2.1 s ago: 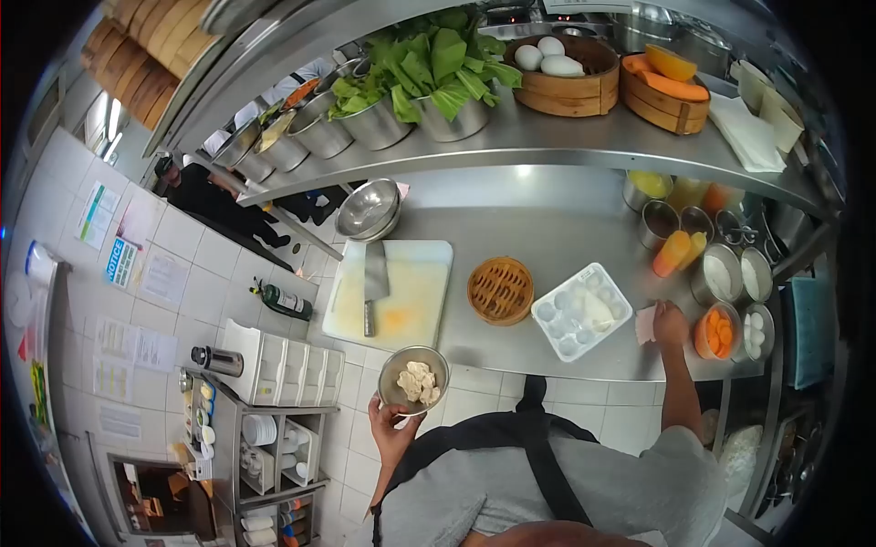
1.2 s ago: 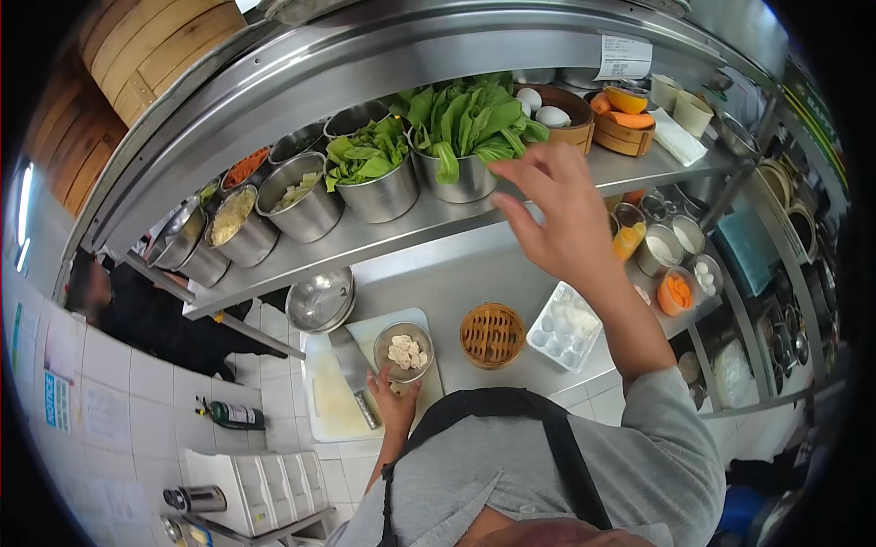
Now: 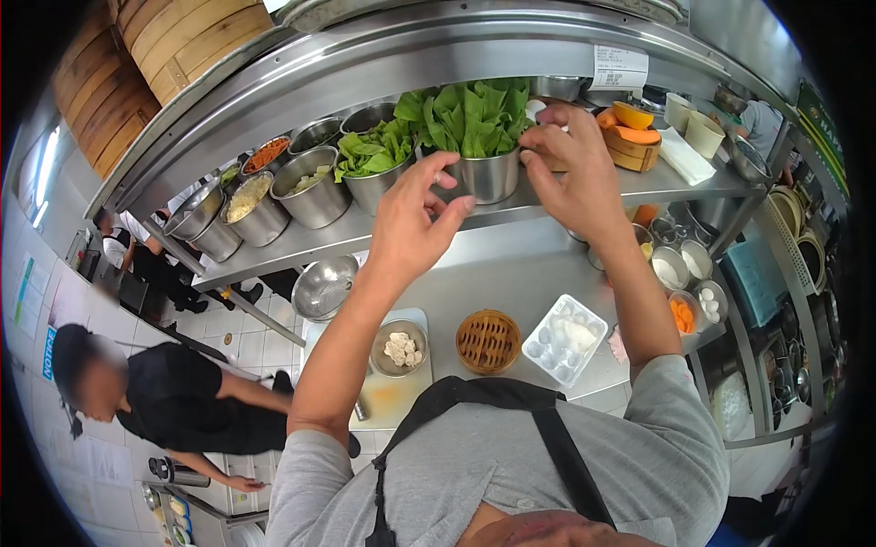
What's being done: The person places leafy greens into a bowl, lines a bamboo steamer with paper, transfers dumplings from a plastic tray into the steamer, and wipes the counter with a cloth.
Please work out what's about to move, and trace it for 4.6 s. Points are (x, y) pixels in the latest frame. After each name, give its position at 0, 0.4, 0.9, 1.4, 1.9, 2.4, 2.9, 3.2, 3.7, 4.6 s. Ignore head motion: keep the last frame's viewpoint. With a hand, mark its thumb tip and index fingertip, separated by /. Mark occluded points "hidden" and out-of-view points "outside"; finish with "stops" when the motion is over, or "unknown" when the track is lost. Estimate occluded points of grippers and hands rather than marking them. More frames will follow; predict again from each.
bok choy stalk: hidden hidden hidden hidden hidden hidden (495, 125) (491, 128) (500, 122) (454, 115)
left hand: (466, 204)/(453, 162) (480, 172)/(468, 156) (474, 163)/(464, 158) (482, 161)/(470, 161) (480, 162)/(461, 161) (482, 164)/(470, 162) (487, 166)/(469, 172) (480, 167)/(463, 173) (476, 167)/(462, 167) (458, 108)/(446, 132)
right hand: (533, 154)/(532, 139) (479, 131)/(503, 137) (475, 123)/(499, 133) (489, 111)/(500, 119) (486, 121)/(493, 114) (479, 133)/(505, 140) (501, 109)/(519, 130) (497, 113)/(505, 123) (510, 100)/(512, 121) (505, 150)/(512, 132)

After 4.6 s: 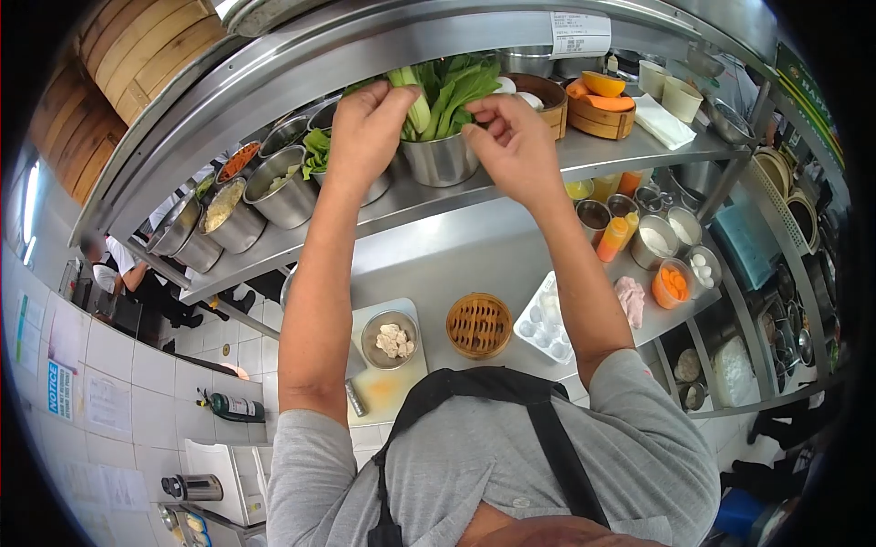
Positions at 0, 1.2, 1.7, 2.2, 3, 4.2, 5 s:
small steel bowl with food pieces: (389, 341) (389, 341) (389, 341) (389, 341) (389, 341) (391, 342) (405, 323)
bok choy stalk: (413, 98) (425, 241) stops
left hand: (414, 91)/(406, 116) (367, 356)/(349, 355) (372, 351)/(346, 353) (379, 359)/(372, 359) (376, 365)/(356, 355) (383, 363)/(366, 365) (394, 344)/(389, 335)
right hand: (467, 127)/(474, 109) (498, 129)/(501, 106) (482, 80)/(496, 61) (517, 72)/(523, 52) (501, 23)/(498, 23) (503, 13)/(489, 17) (439, 304)/(436, 282)

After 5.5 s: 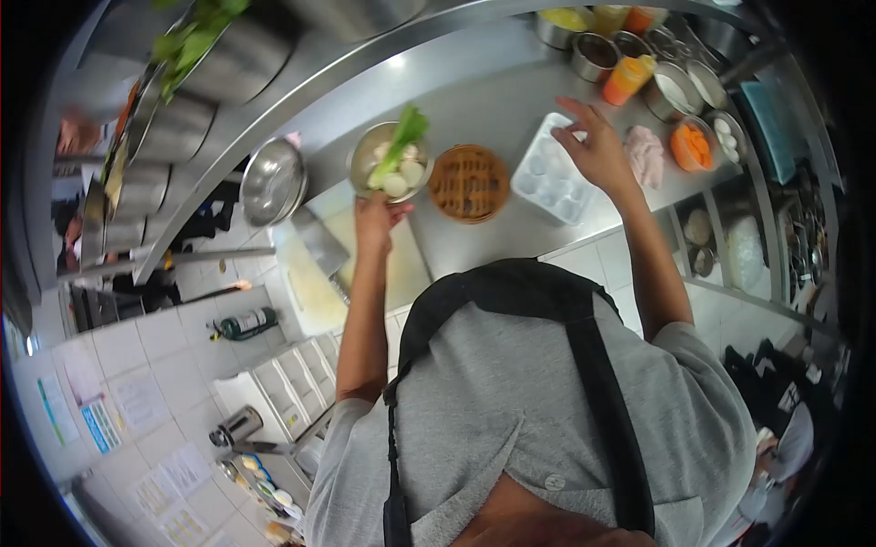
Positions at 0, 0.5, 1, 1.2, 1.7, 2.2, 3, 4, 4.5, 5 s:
small steel bowl with food pieces: (391, 161) (380, 108) (383, 100) stops
pink cloth: (645, 156) (645, 156) (634, 165) (643, 159) (656, 170) (619, 164) (637, 163) (637, 163) stops
white ceramic bowl: hidden hidden hidden hidden hidden hidden hidden hidden (712, 274) (540, 102)
left hand: (383, 190)/(381, 182) (387, 119)/(392, 121) (421, 113)/(423, 115) (484, 103)/(479, 95) (665, 179)/(672, 149) (654, 166)/(645, 151) (658, 212)/(667, 174) (663, 210)/(665, 174) (670, 217)/(674, 176) (543, 198)/(540, 183)
right hand: (555, 133)/(558, 101) (643, 179)/(649, 155) (638, 163)/(641, 149) (652, 189)/(659, 169) (662, 298)/(671, 290) (663, 304)/(663, 298) (623, 180)/(621, 170) (661, 220)/(661, 216) (731, 293)/(718, 281) (558, 131)/(559, 120)

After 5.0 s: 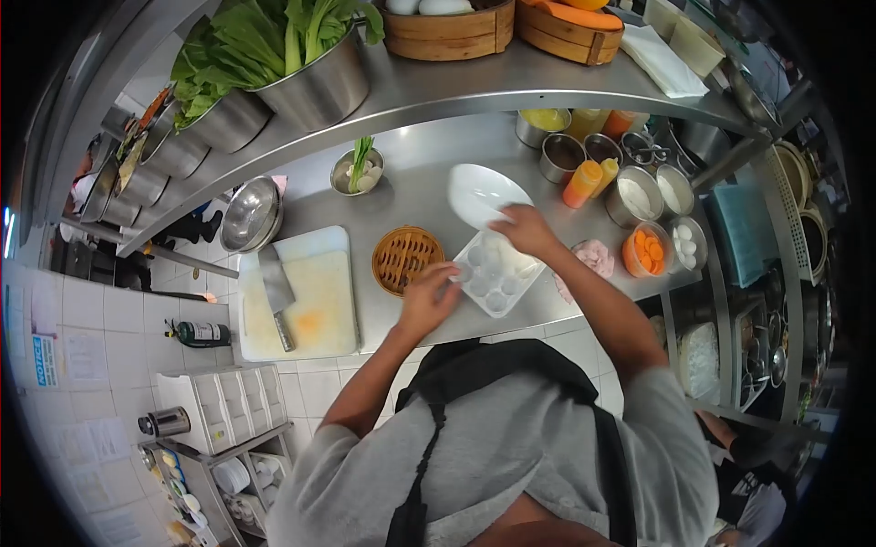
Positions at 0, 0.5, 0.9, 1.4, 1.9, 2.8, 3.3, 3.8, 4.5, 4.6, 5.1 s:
white ceramic bowl: (489, 197) (413, 179) stops
steel bowl of mushrooms: hidden hidden (836, 325) hidden (836, 326) (826, 310) (826, 310) hidden hidden hidden hidden
brown mushroom: hidden hidden hidden hidden hidden hidden hidden hidden (550, 278) (508, 271) (410, 190)
left hand: (458, 287)/(458, 272) (433, 312)/(433, 303) (539, 297)/(545, 289) (661, 329)/(666, 324) (677, 326)/(679, 322) (675, 329)/(675, 324) (654, 329)/(653, 324) (659, 335)/(660, 329) (532, 356)/(532, 347) (493, 353)/(493, 343) (366, 374)/(366, 366)
right hand: (492, 227)/(499, 216) (426, 217)/(424, 207) (602, 253)/(593, 235) (834, 352)/(836, 345) (825, 348)/(825, 344) (828, 321)/(829, 307) (824, 304)/(828, 299) unknown

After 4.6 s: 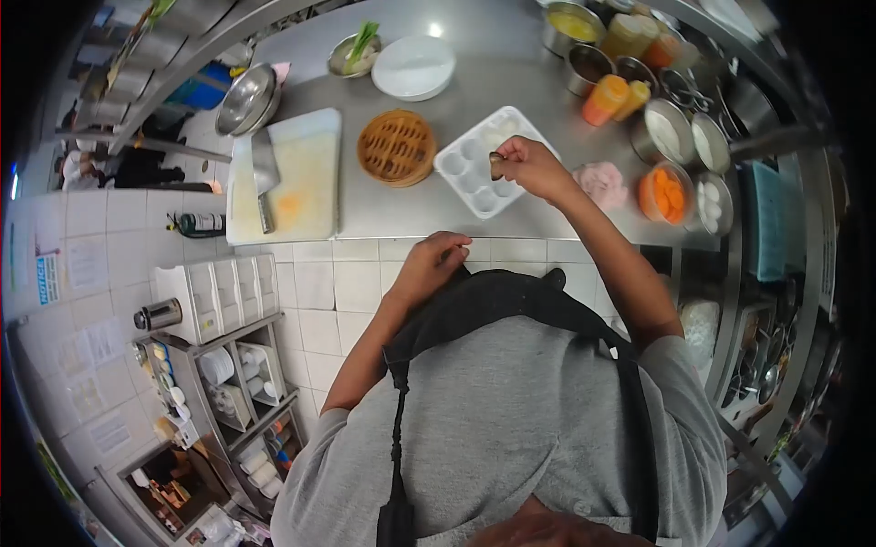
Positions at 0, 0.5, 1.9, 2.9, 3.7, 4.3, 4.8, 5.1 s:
brown mushroom: (497, 165) (408, 74) stops
white plastic dumpling tray: (493, 161) (493, 161) (475, 183) (246, 249) (250, 210) (248, 205) stops
round perforated paper liner: (498, 142) (498, 142) (498, 142) (498, 142) (333, 170) (352, 156) (364, 148) (360, 125)
left hand: (465, 254)/(467, 243) (331, 259)/(333, 251) (443, 202)/(444, 210) (234, 278)/(236, 286) (222, 245)/(223, 250) (217, 241)/(219, 247) (215, 236)/(215, 249) (215, 235)/(216, 236)
right hand: (491, 165)/(496, 162) (403, 70)/(414, 66) (506, 179)/(505, 169) (247, 233)/(237, 213) (270, 180)/(278, 178) (278, 159)/(279, 156) (298, 142)/(301, 141) (297, 136)/(301, 133)

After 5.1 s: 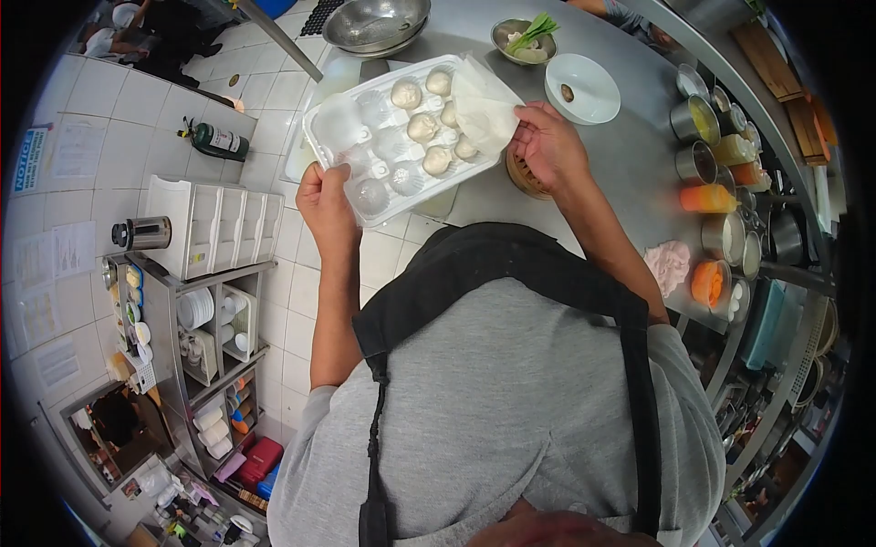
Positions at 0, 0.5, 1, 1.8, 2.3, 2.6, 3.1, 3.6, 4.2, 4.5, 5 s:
round perforated paper liner: (486, 107) (585, 91) (568, 124) (519, 162) (504, 137) (520, 173) (536, 153) (538, 153) (537, 159) (536, 154) (531, 151)
left hand: (339, 168)/(341, 170) (327, 163)/(333, 143) (346, 149)/(341, 160) (524, 168)/(516, 166) (535, 154)/(531, 157) (530, 165)/(527, 161) (522, 135)/(507, 121) (536, 137)/(524, 103) (537, 161)/(554, 136) (545, 179)/(549, 137) (542, 181)/(545, 130)
right hand: (520, 108)/(519, 105) (609, 98)/(604, 80) (601, 125)/(599, 111) (566, 179)/(571, 161) (545, 205)/(559, 183) (583, 186)/(577, 186) (597, 163)/(607, 154) (605, 161)/(614, 147) (568, 168)/(566, 159) (566, 166)/(565, 150) (564, 163)/(560, 150)

